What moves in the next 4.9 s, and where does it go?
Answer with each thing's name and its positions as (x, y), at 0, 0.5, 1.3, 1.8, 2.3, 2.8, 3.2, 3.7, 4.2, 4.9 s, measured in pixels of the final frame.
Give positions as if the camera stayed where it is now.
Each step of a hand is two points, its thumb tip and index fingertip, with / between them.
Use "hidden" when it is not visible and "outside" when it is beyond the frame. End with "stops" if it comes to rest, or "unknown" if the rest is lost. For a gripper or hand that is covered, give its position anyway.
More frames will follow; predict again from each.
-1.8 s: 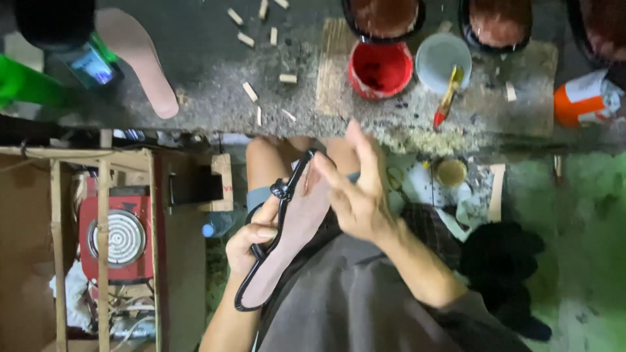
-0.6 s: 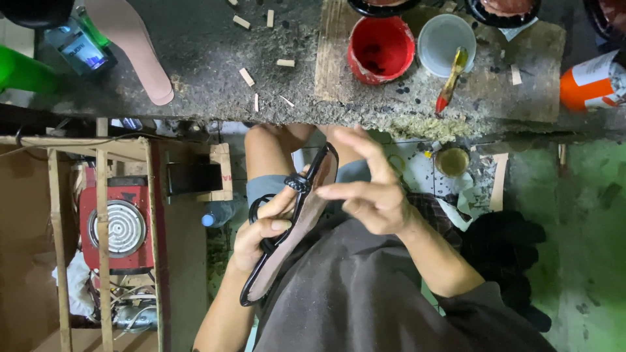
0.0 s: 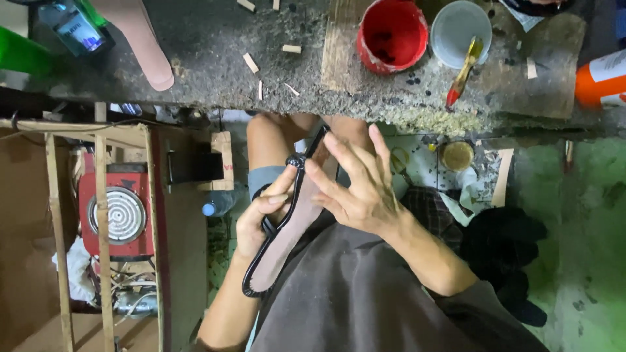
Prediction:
black strappy sandal with pink sole: (291, 217) (288, 201) (301, 209) (297, 212) (301, 210) (306, 214) (299, 214) (284, 201) (290, 198) (299, 207)
left hand: (277, 203)/(294, 160) (258, 174)/(289, 149) (269, 198)/(298, 162) (273, 204)/(302, 165) (279, 206)/(308, 169) (283, 208)/(310, 168) (277, 196)/(309, 163) (243, 175)/(283, 152) (260, 180)/(296, 148) (270, 188)/(306, 155)
right hand: (312, 197)/(303, 165) (384, 59)/(374, 40) (331, 193)/(314, 154) (329, 202)/(313, 172) (344, 210)/(324, 182) (348, 211)/(328, 195) (330, 199)/(318, 171) (397, 26)/(396, 0) (340, 199)/(307, 174) (323, 215)/(308, 189)

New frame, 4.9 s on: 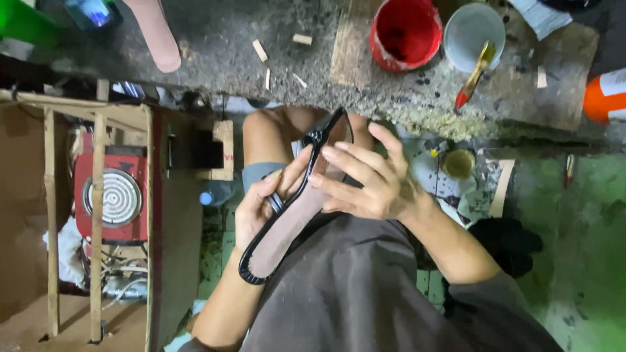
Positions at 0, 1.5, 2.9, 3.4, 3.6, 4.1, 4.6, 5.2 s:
black strappy sandal with pink sole: (300, 198) (289, 167) (311, 152) (313, 149) (313, 148) (315, 143) (318, 144) (319, 159)
left hand: (272, 178)/(310, 147) (250, 153)/(287, 129) (275, 166)/(307, 132) (277, 170)/(308, 136) (277, 172)/(308, 138) (280, 171)/(310, 140) (285, 168)/(312, 138) (284, 167)/(316, 135)
right hand: (324, 209)/(310, 181) (421, 29)/(414, 10) (315, 192)/(306, 162) (310, 206)/(302, 184) (311, 209)/(302, 186) (334, 207)/(310, 184) (348, 194)/(321, 177) (338, 181)/(322, 155)

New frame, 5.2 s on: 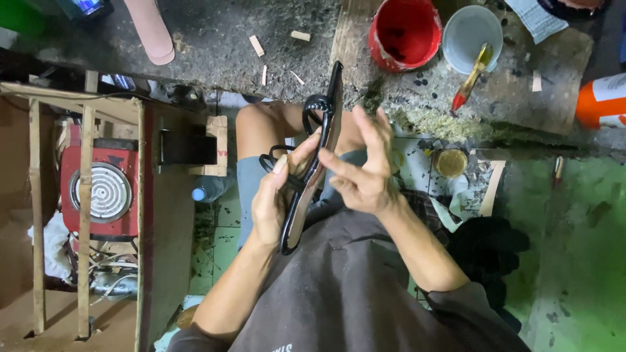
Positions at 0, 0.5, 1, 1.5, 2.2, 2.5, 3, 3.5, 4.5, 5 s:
black strappy sandal with pink sole: (317, 159) (304, 148) (312, 144) (309, 140) (308, 132) (310, 136) (313, 141) (320, 135) (296, 139) (304, 129)
left hand: (282, 167)/(315, 136) (268, 155)/(286, 120) (274, 159)/(291, 116) (275, 155)/(291, 114) (268, 145)/(287, 121) (268, 144)/(296, 108) (274, 156)/(299, 120) (281, 150)/(312, 113) (252, 143)/(278, 121) (235, 148)/(277, 102)
right hand: (336, 183)/(320, 156) (376, 141)/(409, 105) (322, 202)/(343, 176) (384, 132)/(427, 83) (328, 212)/(306, 187) (314, 202)/(299, 168) (308, 213)/(293, 188) (308, 217)/(295, 186) (409, 33)/(405, 15) (325, 235)/(294, 208)

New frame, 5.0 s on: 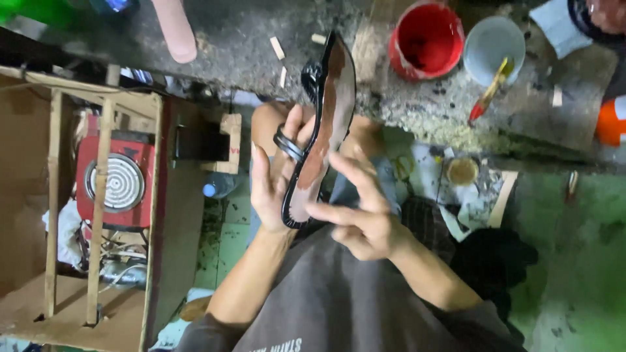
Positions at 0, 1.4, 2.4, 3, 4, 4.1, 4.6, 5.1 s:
black strappy sandal with pink sole: (322, 132) (344, 139) (335, 140) (341, 141) (312, 129) (319, 132) (346, 141) (351, 159)
left hand: (253, 148)/(297, 104) (269, 156)/(313, 109) (268, 146)/(316, 109) (266, 152)/(317, 112) (246, 144)/(290, 110) (254, 146)/(295, 108) (282, 145)/(326, 107) (299, 138)/(340, 122)
right hand: (338, 240)/(308, 211) (319, 234)/(305, 205) (326, 226)/(308, 191) (330, 197)/(323, 162) (446, 69)/(428, 65) (404, 146)/(368, 130) (321, 241)/(305, 204) (333, 224)/(315, 190)

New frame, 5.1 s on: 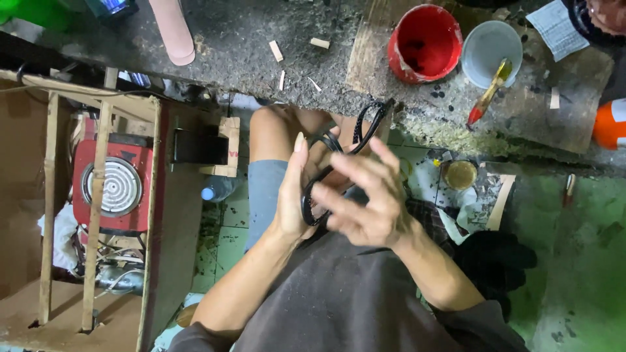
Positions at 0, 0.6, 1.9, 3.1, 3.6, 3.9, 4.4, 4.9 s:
black strappy sandal with pink sole: (348, 162) (352, 179) (340, 188) (327, 151) (323, 140) (250, 139) (272, 187) (312, 213)
left hand: (297, 142)/(337, 125) (316, 144)/(351, 138) (337, 135)/(357, 166) (254, 144)/(314, 120) (286, 163)/(312, 156) (227, 166)/(237, 165) (245, 155)/(248, 173) (283, 195)/(278, 211)
right hand: (331, 228)/(313, 194) (325, 228)/(310, 191) (325, 228)/(315, 198) (353, 222)/(344, 194) (397, 164)/(400, 164) (371, 170)/(380, 124) (464, 55)/(436, 65) (348, 191)/(353, 141)

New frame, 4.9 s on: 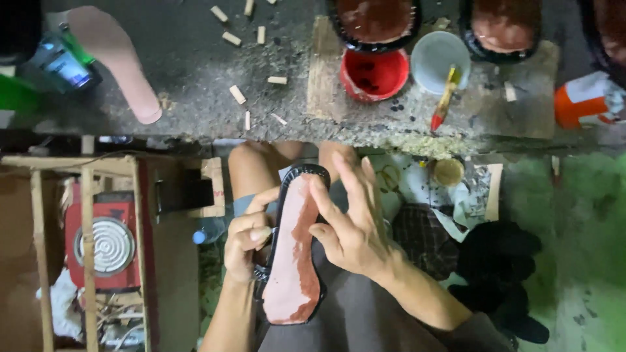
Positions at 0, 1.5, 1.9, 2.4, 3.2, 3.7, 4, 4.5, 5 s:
black strappy sandal with pink sole: (293, 244) (294, 249) (292, 250) (291, 255) (259, 243) (271, 244) (268, 250) (258, 266) (269, 264)
left hand: (262, 232)/(260, 247) (276, 239)/(267, 255) (275, 237)/(266, 256) (275, 244)/(268, 261) (243, 200)/(245, 223) (249, 220)/(258, 234) (245, 227)/(247, 242) (240, 245)/(243, 262) (253, 244)/(256, 262)
right hand: (315, 222)/(311, 175) (314, 228)/(305, 197) (311, 232)/(302, 203) (314, 230)/(305, 201) (372, 68)/(369, 48) (313, 215)/(294, 189) (294, 227)/(282, 193) (282, 236)/(272, 206) (290, 251)/(276, 225)

